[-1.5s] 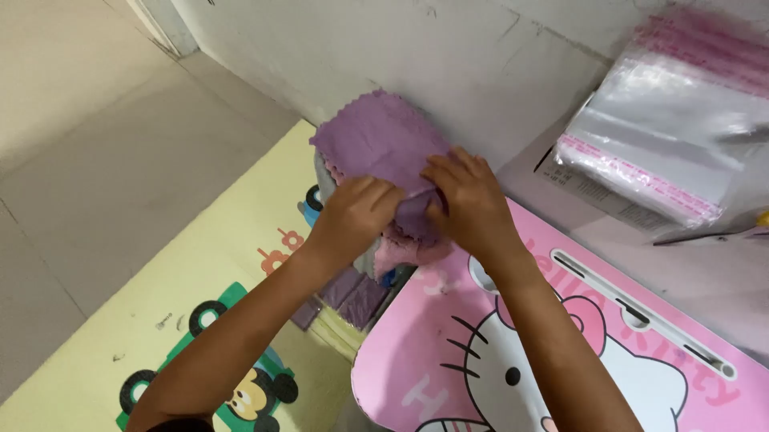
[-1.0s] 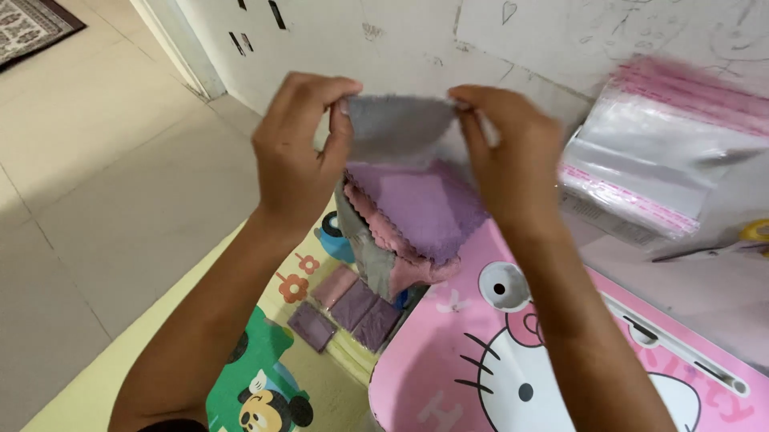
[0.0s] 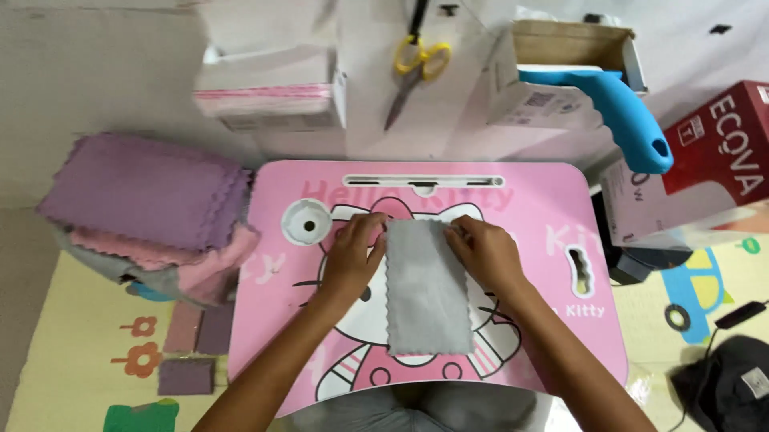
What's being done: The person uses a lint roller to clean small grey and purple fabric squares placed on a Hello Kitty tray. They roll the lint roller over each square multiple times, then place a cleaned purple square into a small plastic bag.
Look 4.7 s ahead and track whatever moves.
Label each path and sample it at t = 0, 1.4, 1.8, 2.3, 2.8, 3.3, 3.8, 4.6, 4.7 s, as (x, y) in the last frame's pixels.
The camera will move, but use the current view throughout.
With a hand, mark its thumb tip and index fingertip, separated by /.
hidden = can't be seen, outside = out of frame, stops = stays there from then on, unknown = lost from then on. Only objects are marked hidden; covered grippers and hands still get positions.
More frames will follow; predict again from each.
blue-handled lint roller: (607, 96) (602, 209) (480, 372) (449, 224) (482, 369) (412, 234) (463, 343) (447, 246) (452, 279)
left hand: (380, 238)/(384, 220) (396, 252)/(395, 226) (396, 253)/(393, 228) (392, 251)/(391, 225) (396, 254)/(392, 226) (357, 229)/(367, 207) (388, 251)/(393, 227) stops
right hand: (448, 234)/(455, 232) (639, 288)/(613, 238) (493, 415)/(484, 388) (458, 249)/(449, 227) (500, 415)/(488, 392) (425, 253)/(412, 241) (482, 384)/(468, 365) (452, 273)/(445, 260) (459, 311)/(452, 295)

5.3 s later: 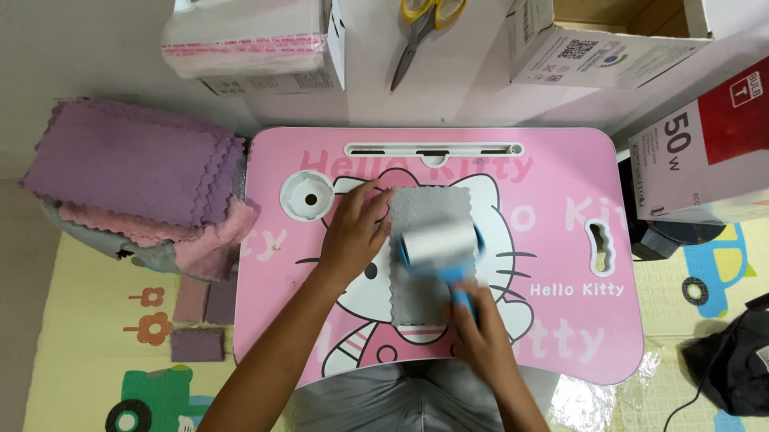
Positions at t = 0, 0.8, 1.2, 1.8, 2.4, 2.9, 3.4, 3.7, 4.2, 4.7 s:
blue-handled lint roller: (449, 270) (472, 348) (461, 270) (473, 307) (437, 267) (437, 273) (458, 332) (446, 231) (468, 310) (451, 321)
left hand: (388, 215)/(392, 190) (404, 230)/(403, 197) (400, 224)/(402, 195) (400, 223)/(397, 195) (375, 211)/(386, 192) (382, 213)/(389, 192) (397, 222)/(395, 196) (384, 214)/(392, 196) (402, 230)/(396, 196) (401, 226)/(401, 200)
right hand: (462, 298)/(452, 298) (482, 394)/(475, 378) (464, 302)/(458, 289) (485, 348)/(476, 331) (451, 297)/(440, 286) (450, 304)/(439, 291) (466, 370)/(455, 362) (449, 259)/(445, 248) (480, 346)/(470, 339) (473, 352)/(463, 349)

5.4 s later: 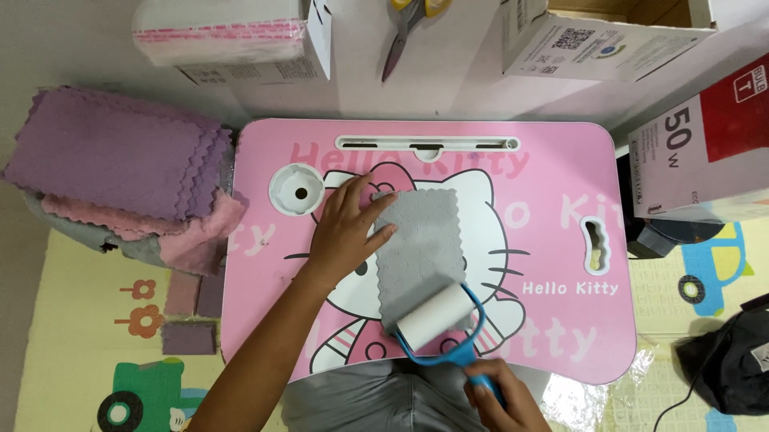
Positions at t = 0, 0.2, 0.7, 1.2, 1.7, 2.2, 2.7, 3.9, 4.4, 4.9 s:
blue-handled lint roller: (454, 347) (464, 351) (398, 222) (449, 314) (448, 308) (450, 228) (471, 363) (679, 24) (660, 30) (664, 44)
left hand: (392, 224)/(393, 195) (393, 223)/(393, 195) (343, 192)/(360, 166) (388, 222)/(391, 195) (391, 223)/(391, 194) (388, 220)/(391, 191) (391, 223)/(393, 193) (389, 220)/(391, 192) (389, 220)/(388, 189) (386, 214)/(381, 186)
right hand: (477, 382)/(466, 376) (485, 386)/(475, 379) (411, 251)/(400, 238) (464, 344)/(455, 345) (447, 345)/(439, 336) (455, 262)/(449, 249) (479, 404)/(475, 394) (693, 88)/(682, 19) outside/(719, 22) (469, 221)/(453, 198)

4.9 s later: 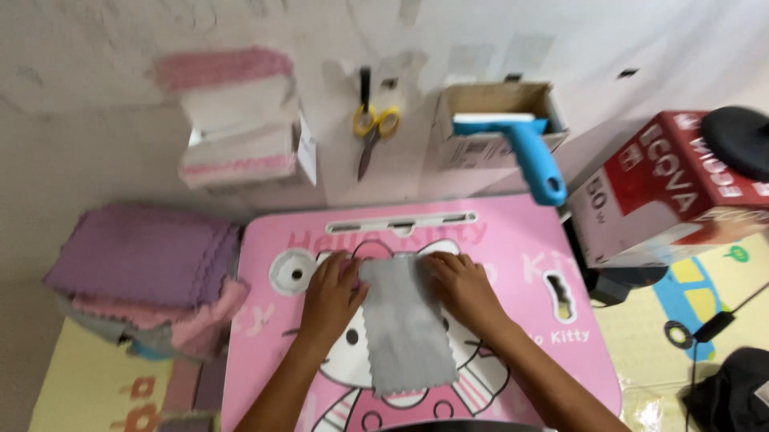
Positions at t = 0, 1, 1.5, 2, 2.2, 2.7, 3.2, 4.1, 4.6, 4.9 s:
grey and purple two-sided cloth: (406, 324) (398, 290) (400, 300) (401, 312) (402, 312) (402, 313) (402, 313) (396, 297) (391, 302) (397, 300)
left hand: (366, 283)/(360, 259) (360, 241)/(363, 230) (360, 288)/(360, 283) (363, 341)/(365, 341) (362, 342)/(367, 342) (359, 344)/(367, 342) (365, 343)/(373, 342) (373, 301)/(366, 278) (376, 316)/(366, 276) (378, 317)/(368, 272)
right hand: (438, 282)/(422, 264) (429, 241)/(422, 228) (436, 292)/(432, 286) (443, 335)/(438, 331) (442, 338)/(440, 334) (440, 339)/(437, 337) (450, 334)/(445, 332) (378, 366)/(372, 341) (414, 324)/(395, 302) (544, 195)/(550, 145)

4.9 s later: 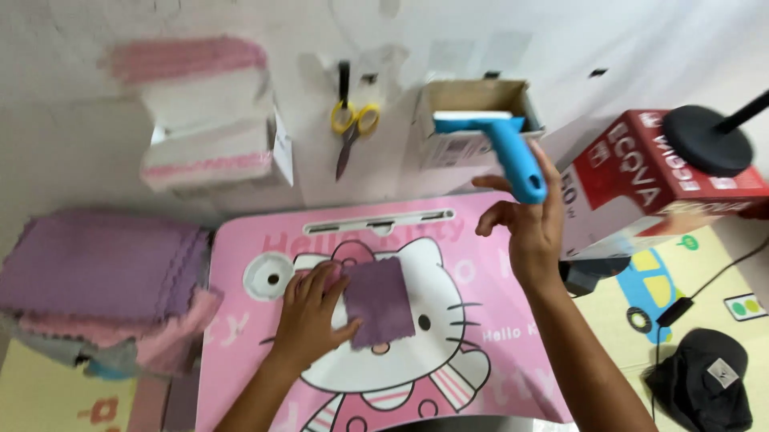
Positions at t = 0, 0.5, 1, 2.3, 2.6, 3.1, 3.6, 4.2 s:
blue-handled lint roller: (499, 136) (488, 140) (473, 240) (417, 316) (442, 365) (381, 296) (415, 336) (403, 301)
left hand: (360, 320)/(349, 275) (363, 315)/(350, 283) (357, 320)/(350, 280) (359, 332)/(345, 277) (359, 333)/(346, 277) (336, 327)/(322, 266) (343, 315)/(351, 282) (361, 334)/(346, 275)
right hand: (527, 194)/(529, 144) (514, 138)/(487, 113) (499, 300)/(483, 262) (433, 341)/(418, 324) (466, 396)/(448, 377) (403, 310)/(383, 302) (442, 358)/(424, 351) (410, 329)/(402, 309)

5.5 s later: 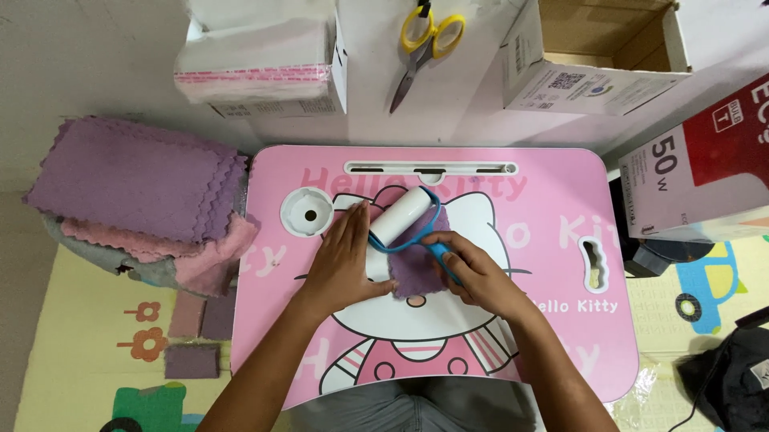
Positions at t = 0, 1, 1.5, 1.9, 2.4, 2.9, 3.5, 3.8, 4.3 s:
grey and purple two-sided cloth: (419, 257) (419, 257) (419, 257) (419, 257) (419, 257) (419, 257) (430, 261) (428, 261) (468, 239)
blue-handled lint roller: (417, 236) (448, 231) (472, 313) (451, 269) (463, 289) (499, 320) (541, 298) (544, 296) (550, 295)
left hand: (395, 282)/(369, 208) (395, 285)/(388, 220) (396, 285)/(388, 221) (394, 290)/(384, 221) (395, 288)/(380, 217) (403, 287)/(405, 218) (435, 244)/(447, 247) (441, 239)/(452, 241) (437, 240)/(447, 231)
right hand: (448, 257)/(425, 244) (455, 258)/(445, 239) (490, 345)/(471, 330) (483, 291)/(458, 280) (492, 313)/(470, 305) (531, 349)/(507, 337) (563, 335)/(548, 319) (564, 336)/(549, 319) (570, 334)/(556, 316)

